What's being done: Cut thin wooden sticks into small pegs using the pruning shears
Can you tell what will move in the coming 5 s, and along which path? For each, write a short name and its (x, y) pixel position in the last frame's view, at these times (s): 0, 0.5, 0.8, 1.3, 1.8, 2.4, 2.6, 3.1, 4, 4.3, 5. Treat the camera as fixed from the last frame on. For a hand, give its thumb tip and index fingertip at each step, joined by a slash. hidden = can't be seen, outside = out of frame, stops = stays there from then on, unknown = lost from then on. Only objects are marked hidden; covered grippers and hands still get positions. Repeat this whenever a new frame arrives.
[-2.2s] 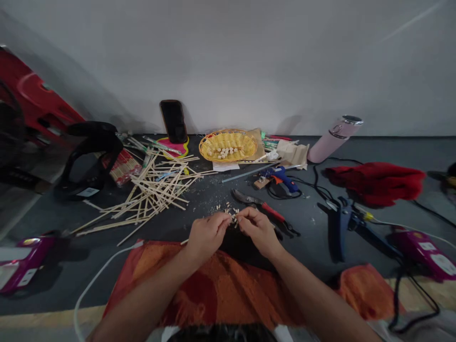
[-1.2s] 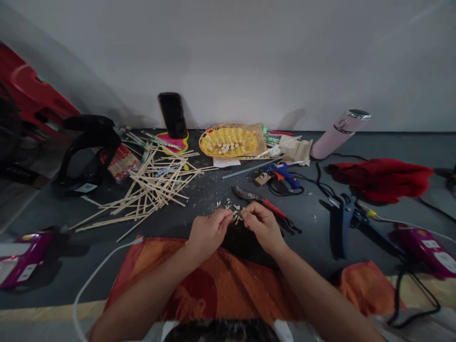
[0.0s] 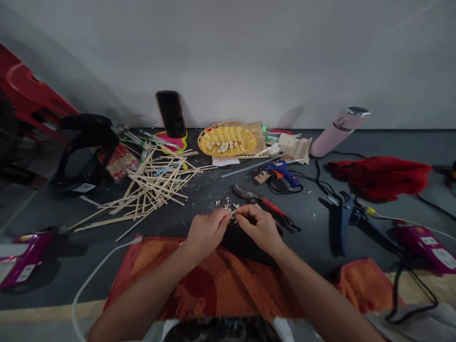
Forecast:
thin wooden stick: (230, 214) (232, 214) (221, 209) (218, 206) (217, 208) (218, 209) (218, 209) (221, 211) (227, 216) stops
left hand: (227, 217)/(230, 216) (229, 217)/(232, 219) (224, 212)/(222, 213) (219, 208)/(221, 205) (219, 209)/(220, 207) (219, 209)/(219, 209) (219, 209)/(220, 208) (226, 211)/(229, 215) (232, 217)/(233, 226) (232, 218)/(232, 225) (230, 222)/(230, 231)
right hand: (238, 215)/(235, 214) (242, 214)/(237, 215) (248, 207)/(246, 208) (247, 207)/(241, 203) (243, 208)/(238, 203) (231, 212)/(233, 211) (233, 211)/(232, 210) (233, 216)/(233, 215) (235, 218)/(233, 218) (237, 218)/(233, 219) (236, 219)/(235, 227)

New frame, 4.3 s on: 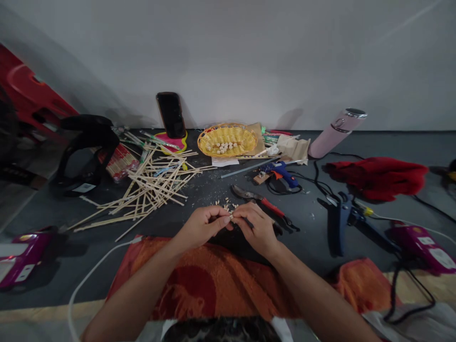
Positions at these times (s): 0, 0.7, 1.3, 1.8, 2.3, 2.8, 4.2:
thin wooden stick: (227, 216) (227, 219) (228, 218) (227, 217) (228, 218) (214, 207) (211, 203)
left hand: (231, 217)/(231, 225) (229, 222)/(229, 231) (229, 220)/(224, 223) (227, 218)/(223, 222) (228, 220)/(224, 224) (216, 205)/(210, 209) (212, 202)/(206, 206)
right hand: (236, 218)/(232, 218) (236, 219)/(234, 227) (237, 216)/(237, 225) (234, 220)/(235, 225) (236, 221)/(236, 226) (239, 215)/(234, 215) (232, 202)/(227, 204)

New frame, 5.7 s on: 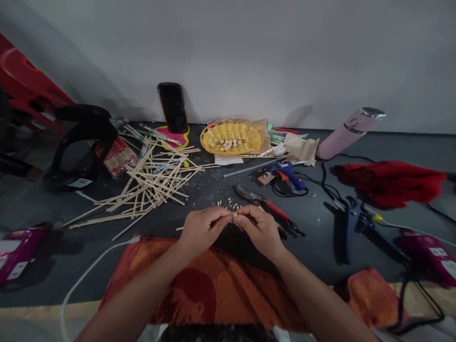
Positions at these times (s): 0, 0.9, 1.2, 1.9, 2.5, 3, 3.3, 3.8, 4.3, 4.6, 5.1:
thin wooden stick: (229, 215) (229, 216) (230, 216) (229, 216) (230, 216) (229, 216) (230, 217) (229, 217) (230, 217) (229, 216) (220, 207)
left hand: (228, 217)/(232, 220) (229, 218)/(233, 219) (228, 218)/(233, 219) (228, 219)/(232, 220) (228, 219)/(231, 220) (228, 219)/(230, 221) (228, 219)/(229, 220) (228, 220)/(230, 221) (228, 219)/(229, 221) (227, 219)/(228, 220) (221, 209)/(220, 210)

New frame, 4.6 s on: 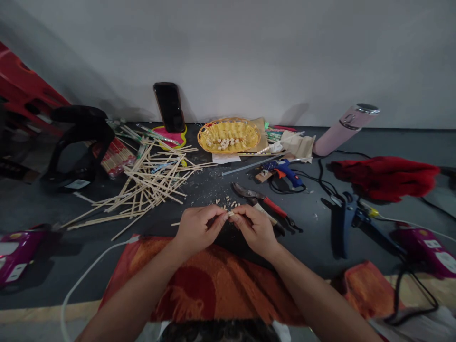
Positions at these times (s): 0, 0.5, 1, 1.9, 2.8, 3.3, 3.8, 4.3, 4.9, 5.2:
red-handled pruning shears: (266, 202) (266, 202) (265, 201) (251, 210) (243, 214) (245, 218) (247, 218) (248, 219) (251, 214) (251, 215)
thin wooden stick: (227, 214) (217, 205) (217, 205) (209, 198) (215, 208) (217, 211) (215, 211) (214, 212) (220, 211) (219, 211)
left hand: (225, 216)/(226, 217) (219, 207)/(218, 208) (219, 207)/(218, 208) (210, 199)/(212, 203) (217, 207)/(221, 216) (221, 212)/(223, 222) (221, 211)/(221, 225) (222, 211)/(224, 220) (223, 211)/(223, 219) (223, 211)/(220, 219)
right hand: (234, 216)/(230, 216) (237, 209)/(233, 208) (256, 210)/(259, 205) (253, 218)/(245, 213) (250, 221)/(240, 212) (246, 221)/(240, 197) (252, 220)/(241, 198) (252, 222)/(240, 202) (254, 218)/(244, 194) (254, 218)/(243, 198)

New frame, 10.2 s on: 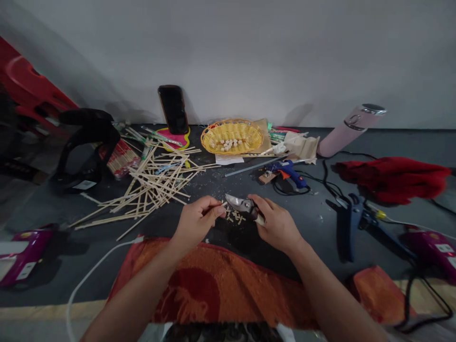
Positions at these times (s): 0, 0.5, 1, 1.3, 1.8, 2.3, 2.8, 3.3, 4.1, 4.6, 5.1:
red-handled pruning shears: (256, 214) (258, 218) (262, 205) (267, 202) (271, 205) stops
thin wooden stick: (222, 205) (224, 216) (224, 212) (226, 211) (226, 212) (230, 212) (227, 210) (224, 215) (227, 214) (227, 213) (232, 217)
short wooden stick piece: hidden hidden hidden hidden hidden (297, 160) (292, 159) (232, 211) (235, 214) (234, 214) (238, 217)
left hand: (224, 207)/(223, 212) (227, 215)/(221, 225) (227, 210)/(226, 219) (228, 210)/(227, 218) (230, 211)/(227, 218) (231, 212)/(229, 220) (230, 211)/(229, 218) (234, 217)/(232, 229) (235, 217)/(233, 229) (234, 216)/(231, 228) (237, 217)/(240, 223)
right hand: (260, 218)/(249, 197) (260, 219)/(247, 200) (260, 209)/(258, 190) (261, 208)/(266, 190) (286, 196)/(280, 188) (307, 165)/(301, 163) (297, 166)/(293, 165) (239, 215)/(235, 216) (238, 220)/(237, 224) (239, 219)/(234, 217) (241, 216)/(238, 217)

